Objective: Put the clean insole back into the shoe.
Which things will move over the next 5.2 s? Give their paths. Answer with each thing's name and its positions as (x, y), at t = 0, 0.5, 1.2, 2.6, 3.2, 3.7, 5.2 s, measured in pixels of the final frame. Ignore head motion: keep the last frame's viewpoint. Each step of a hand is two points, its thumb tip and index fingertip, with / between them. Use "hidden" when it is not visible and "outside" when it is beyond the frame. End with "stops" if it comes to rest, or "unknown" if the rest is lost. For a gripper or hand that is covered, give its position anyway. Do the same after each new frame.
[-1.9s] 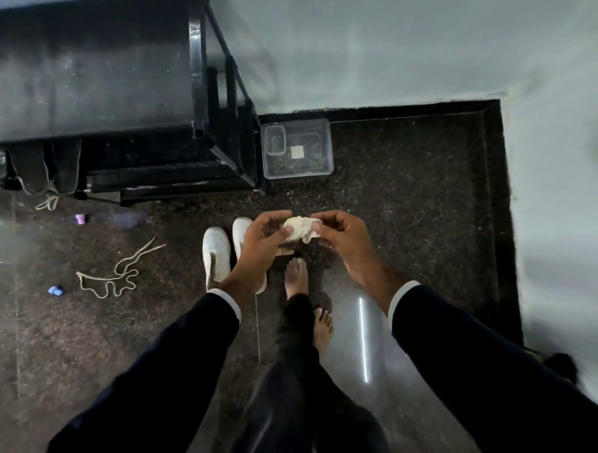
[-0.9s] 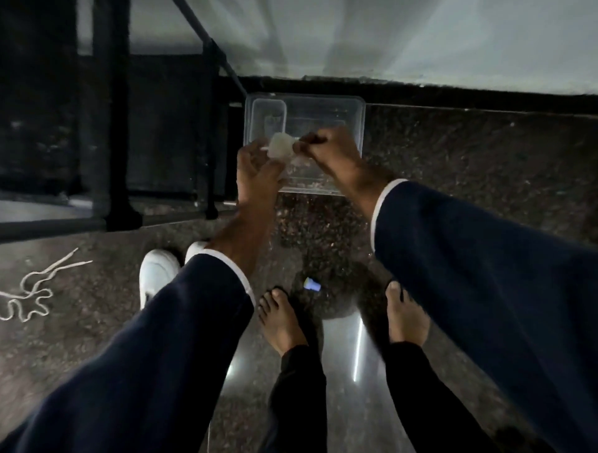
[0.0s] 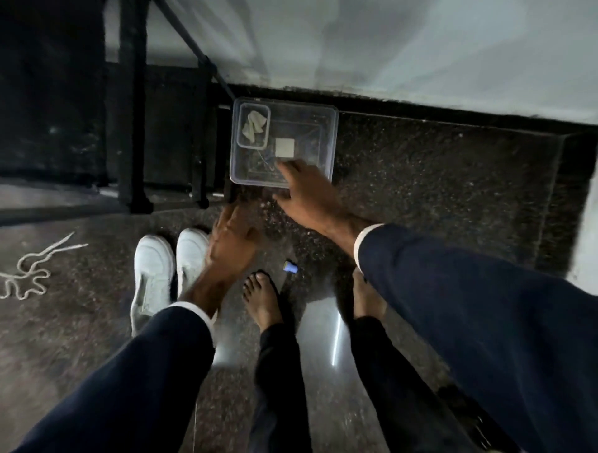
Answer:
white laceless sneaker: (152, 283) (152, 283) (152, 283) (57, 307) outside outside outside
left hand: (254, 229)/(257, 210) (152, 352)/(156, 319) (67, 373)/(76, 346) outside unknown
right hand: (276, 195)/(281, 164) (199, 336)/(206, 284) (120, 379)/(140, 354) outside/(3, 408) unknown

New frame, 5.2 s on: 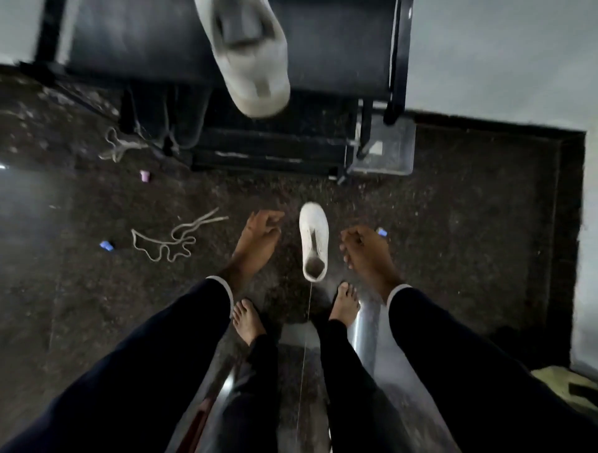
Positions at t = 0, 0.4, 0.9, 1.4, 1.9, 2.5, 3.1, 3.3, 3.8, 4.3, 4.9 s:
white laceless sneaker: (243, 42) (243, 42) (243, 42) (243, 42) (243, 42) (243, 42) (246, 54) (254, 54) (266, 31) (269, 14) outside
white laceless sneaker: (314, 241) (314, 241) (317, 245) (325, 242) (363, 126) (359, 22) (363, 24) (363, 24) (363, 24) (363, 24) (358, 27)
left hand: (273, 236)/(281, 221) (310, 271)/(299, 258) (309, 267)/(306, 257) (322, 294)/(308, 269) (342, 199)/(320, 160) (297, 23)/outside (254, 40)/(204, 2) (255, 29)/outside (225, 2)/outside outside (326, 10)/(310, 12)
right hand: (346, 237)/(341, 243) (323, 269)/(329, 264) (326, 269)/(325, 264) (345, 282)/(343, 277) (386, 202)/(381, 192) (369, 42)/(378, 57) outside (249, 2)/outside outside outside (369, 30)/outside

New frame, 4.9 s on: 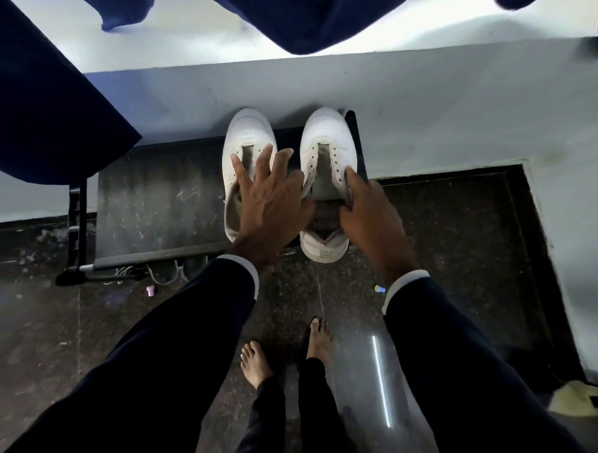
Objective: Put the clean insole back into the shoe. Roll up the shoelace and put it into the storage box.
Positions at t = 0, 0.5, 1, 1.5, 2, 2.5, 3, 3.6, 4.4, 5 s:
white laceless sneaker: (246, 163) (246, 163) (252, 183) (253, 184) (261, 208) stops
white laceless sneaker: (327, 182) (312, 180) (307, 176) (303, 177) (300, 199) stops
white shoelace: (230, 313) (230, 313) (230, 313) (230, 313) (230, 313) (230, 313) (230, 313) (230, 313) (230, 313) (155, 379)
left hand: (306, 197)/(293, 197) (305, 197)/(287, 194) (248, 221)/(241, 188) (254, 225)/(236, 191) (255, 228)/(232, 193) (240, 248)/(220, 217) (172, 413)/(185, 383) (177, 395)/(182, 384) (198, 374)/(205, 363) (183, 382)/(182, 359)
right hand: (341, 203)/(348, 167) (334, 195)/(336, 164) (286, 222)/(325, 162) (286, 219)/(323, 164) (284, 217)/(327, 164) (275, 254)/(292, 202) (206, 374)/(194, 332) (216, 343)/(213, 335) (227, 320)/(223, 318) (198, 372)/(193, 370)

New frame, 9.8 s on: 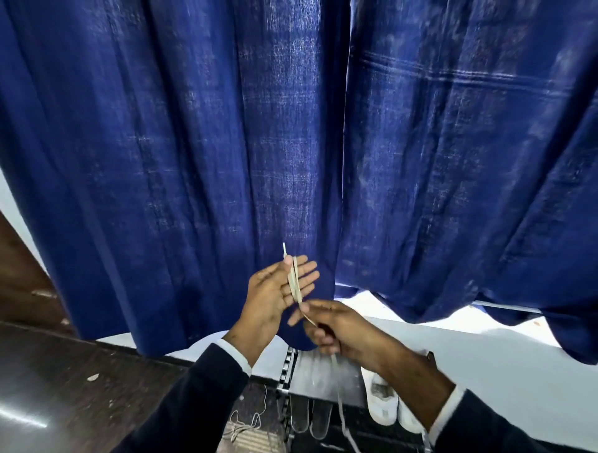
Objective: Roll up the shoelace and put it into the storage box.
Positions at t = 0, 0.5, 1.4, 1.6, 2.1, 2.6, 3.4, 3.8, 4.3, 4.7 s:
white shoelace: (295, 283) (309, 305) (312, 302) (298, 293) (301, 287) (282, 279) (299, 296) (297, 297) (296, 282) (307, 316)
left hand: (291, 259)/(306, 262) (317, 286)/(327, 292) (317, 286)/(331, 290) (299, 274)/(311, 277) (294, 268)/(314, 270) (278, 258)/(296, 262) (303, 273)/(319, 280) (299, 278)/(311, 284) (295, 268)/(309, 260) (313, 301)/(326, 300)
right hand: (301, 304)/(292, 320) (322, 258)/(327, 272) (312, 255)/(324, 271) (304, 263)/(307, 282) (308, 327)/(307, 347) (327, 363)/(307, 354) (317, 298)/(322, 311) (309, 271)/(297, 281) (309, 316)/(298, 336) (324, 277)/(306, 285)

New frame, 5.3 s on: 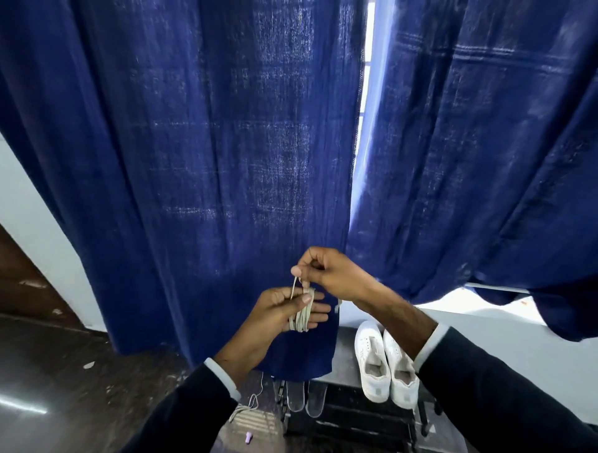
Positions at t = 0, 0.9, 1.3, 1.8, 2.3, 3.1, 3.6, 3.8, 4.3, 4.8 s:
white shoelace: (302, 310) (302, 301) (291, 281) (293, 297) (279, 285) (295, 305) (281, 289) (285, 294) (286, 307) (346, 359)
left hand: (310, 295)/(320, 295) (303, 285)/(315, 284) (284, 262)/(304, 260) (287, 283)/(310, 283) (276, 278)/(292, 275) (295, 291)/(309, 294) (272, 275)/(291, 271) (277, 279)/(296, 277) (277, 291)/(296, 297) (357, 357)/(355, 361)
right hand: (291, 270)/(300, 275) (303, 253)/(296, 252) (299, 308)/(292, 303) (313, 293)/(304, 291) (286, 304)/(286, 295) (310, 264)/(303, 266) (299, 319)/(296, 315) (301, 310)/(300, 307) (302, 319)/(291, 316) (357, 371)/(351, 365)

